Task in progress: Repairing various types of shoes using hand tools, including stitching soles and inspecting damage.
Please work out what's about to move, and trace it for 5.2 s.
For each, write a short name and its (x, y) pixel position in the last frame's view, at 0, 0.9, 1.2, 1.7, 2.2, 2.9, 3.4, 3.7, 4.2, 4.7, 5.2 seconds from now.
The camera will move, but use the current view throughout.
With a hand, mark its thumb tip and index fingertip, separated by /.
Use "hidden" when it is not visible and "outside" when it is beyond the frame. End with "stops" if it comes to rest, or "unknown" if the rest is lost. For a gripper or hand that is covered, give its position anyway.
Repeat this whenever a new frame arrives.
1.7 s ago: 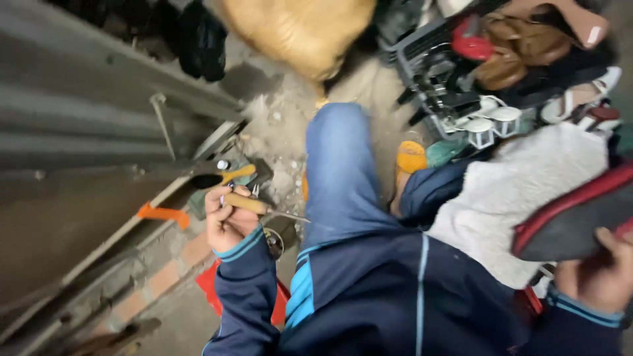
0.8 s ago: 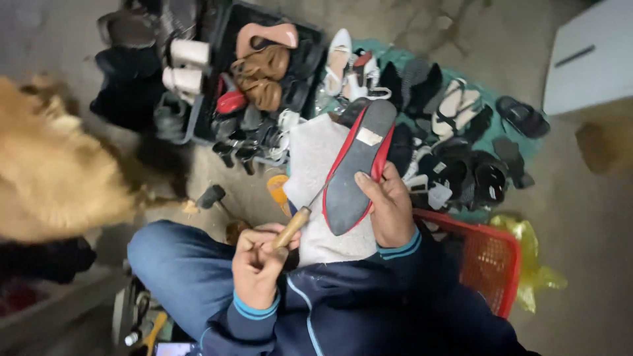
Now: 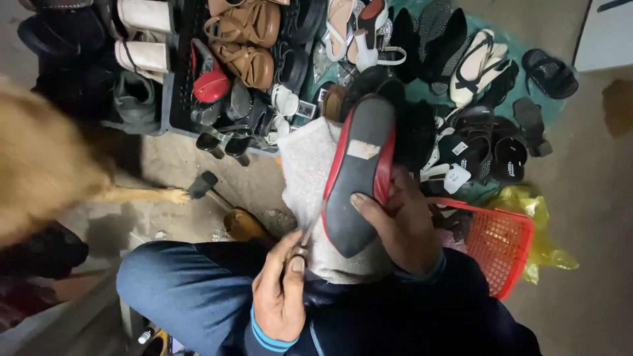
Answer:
red flat shoe with black sole: (360, 175) (349, 175) (345, 175) (335, 177) (332, 174) (332, 172) (330, 170) (328, 171) (327, 180) (322, 190) (319, 188)
wooden-handled grooving tool: (303, 244) (309, 237) (307, 238) (302, 244) (300, 240) (300, 227) (304, 204) (304, 192) (277, 220) (294, 224) (294, 218)
left hand: (293, 262)/(297, 237) (308, 255)/(310, 235) (307, 260)/(306, 236) (300, 270)/(301, 244) (297, 265)/(299, 239) (296, 250)/(301, 225) (302, 230)/(304, 204) (299, 218)/(304, 190) (281, 249)/(277, 219) (294, 250)/(295, 222) (293, 245)/(295, 218)
right hand: (358, 196)/(368, 181) (342, 205)/(361, 164) (336, 207)/(368, 145) (327, 208)/(354, 148) (324, 208)/(352, 148) (325, 207)/(356, 149) (322, 210)/(354, 154) (321, 207)/(354, 151) (320, 210)/(351, 151) (325, 195)/(351, 143) (321, 195)/(345, 142)

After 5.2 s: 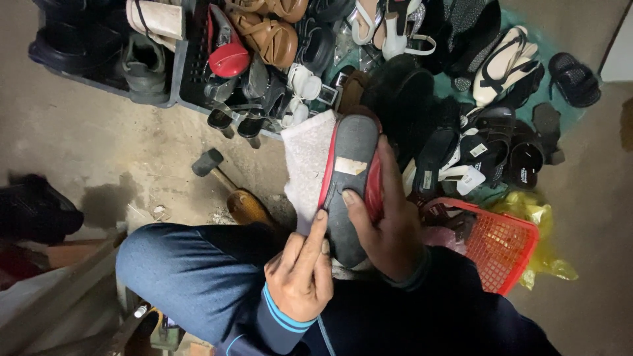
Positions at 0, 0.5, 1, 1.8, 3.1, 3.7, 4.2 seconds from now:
red flat shoe with black sole: (351, 188) (368, 137) (387, 130) (395, 137) (395, 132) (390, 129) (375, 152)
wooden-handled grooving tool: (320, 217) (310, 229) (310, 230) (311, 229) (311, 212) (316, 188) (292, 234)
left hand: (317, 244)/(322, 216) (309, 256)/(311, 230) (309, 256)/(310, 230) (311, 254)/(312, 229) (301, 237)/(312, 212) (308, 212)/(320, 184) (288, 257)/(293, 234)
right hand: (352, 195)/(385, 141) (382, 136)/(430, 95) (385, 134)/(423, 100) (366, 159)/(371, 145) (360, 160)/(363, 154) (350, 164)/(353, 155) (342, 198)/(347, 184)

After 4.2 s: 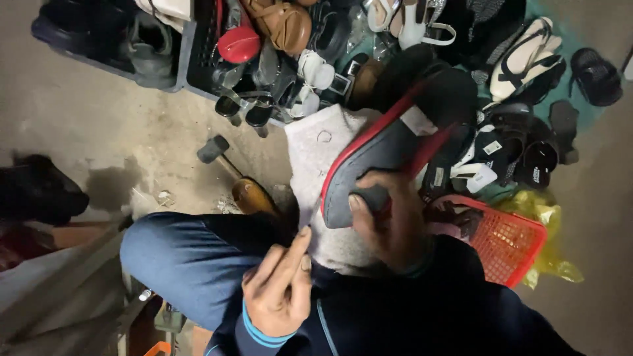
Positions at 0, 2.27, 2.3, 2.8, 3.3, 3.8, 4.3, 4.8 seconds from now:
red flat shoe with black sole: (394, 150) hidden hidden hidden (343, 150) (319, 179) (297, 212) (267, 274)
wooden-handled grooving tool: (304, 232) (259, 330) (258, 327) (255, 302) hidden hidden hidden hidden
wooden-handled stitching awl: hidden hidden hidden hidden (266, 286) (237, 355) outside (202, 336)
left hand: (299, 257)/(305, 233) (258, 329)/(254, 326) (259, 327)/(255, 324) (254, 302)/(247, 302) (273, 284)/(270, 286) outside outside (207, 345)/(192, 344)

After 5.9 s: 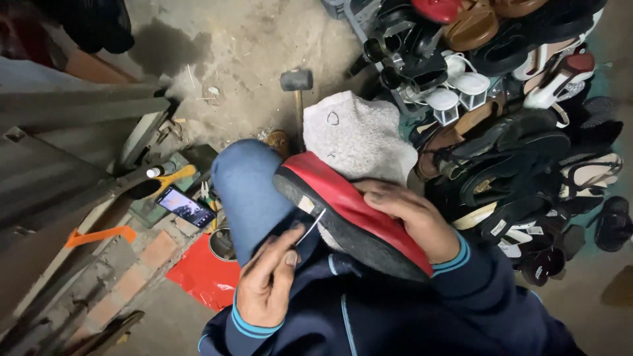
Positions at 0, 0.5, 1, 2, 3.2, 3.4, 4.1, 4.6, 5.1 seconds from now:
red flat shoe with black sole: (352, 217) (341, 212) (342, 215) (353, 195) (368, 197) (364, 190) (460, 210) (442, 179) (385, 244)
wooden-handled stitching awl: (297, 242) (296, 238) (298, 232) (272, 255) (304, 253) (305, 253) (319, 248) (321, 238) (292, 203)
left hand: (289, 256)/(298, 231) (294, 261)/(296, 233) (291, 254)/(297, 229) (308, 263)/(284, 226) (329, 256)/(322, 220) (328, 254)/(322, 217) (345, 235)/(337, 200) (349, 235)/(350, 206) (322, 200)/(309, 170)
right hand: (372, 198)/(349, 188) (347, 236)/(353, 226) (347, 230)/(357, 232) (410, 204)/(446, 146) (374, 188)/(382, 154) (360, 201)/(368, 156) (365, 213)/(363, 197) (373, 237)/(368, 193) (414, 245)/(387, 217)

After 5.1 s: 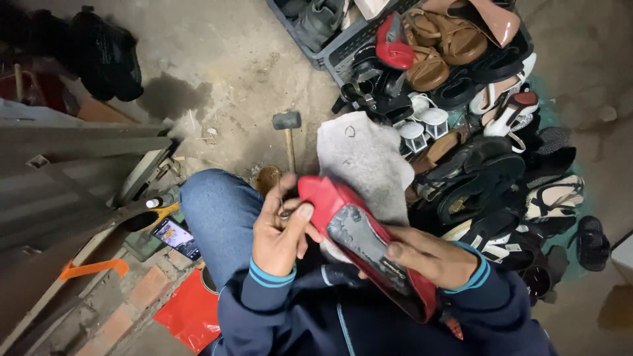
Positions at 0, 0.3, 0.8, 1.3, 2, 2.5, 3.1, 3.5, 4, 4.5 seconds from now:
red flat shoe with black sole: (366, 247) (368, 219) (389, 198) (406, 204) (403, 208) (402, 210) (355, 233) (383, 205) (361, 200) (331, 202)
wooden-handled stitching awl: (283, 214) (275, 211) (285, 221) (292, 218) (328, 211) (331, 209) (296, 204) (276, 218) (281, 233) (309, 257)
left hand: (308, 209)/(297, 186) (295, 212)/(294, 196) (305, 216)/(309, 202) (304, 222)/(306, 204) (324, 227)/(337, 197) (326, 234)/(340, 196) (291, 223)/(302, 193) (290, 229)/(281, 215) (309, 244)/(303, 224) (328, 276)/(313, 256)
right hand: (390, 245)/(368, 227) (496, 232)/(405, 191) (409, 218)/(416, 189) (397, 211)/(405, 203) (390, 215)/(399, 205) (388, 219)/(399, 208) (367, 225)/(350, 205) (375, 211)/(376, 206) (359, 196)/(377, 213) (344, 215)/(335, 203)

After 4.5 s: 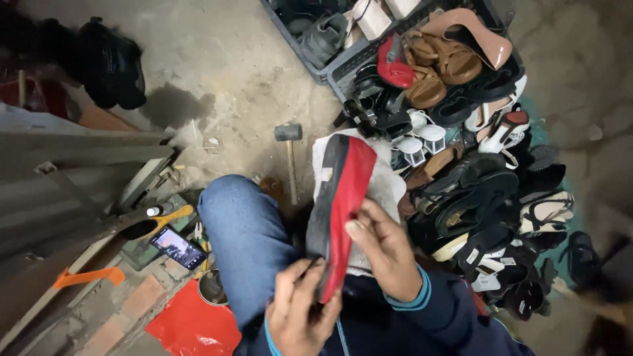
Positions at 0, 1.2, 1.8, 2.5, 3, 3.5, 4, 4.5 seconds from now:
red flat shoe with black sole: (339, 213) (363, 239) (318, 246) (311, 220) (334, 236) (340, 227) (352, 217) (343, 219)
wooden-handled stitching awl: (316, 267) (195, 238) (187, 279) (284, 233) (275, 246) (292, 236) (290, 223) (294, 227)
white towel: (376, 193) (293, 236) (245, 248) (245, 231) stops
left hand: (335, 286)/(320, 266) (225, 235)/(211, 220) (202, 274)/(200, 263) (273, 227)/(276, 209) (263, 269)/(273, 243) (282, 259)/(290, 233) (287, 247)/(291, 221) (284, 255)/(293, 225)
right hand: (352, 226)/(343, 214) (375, 223)/(363, 219) (321, 240)/(337, 249) (323, 233)/(316, 229) (331, 218)/(325, 218) (332, 209)/(322, 210) (441, 207)/(377, 202) (350, 247)/(347, 232)

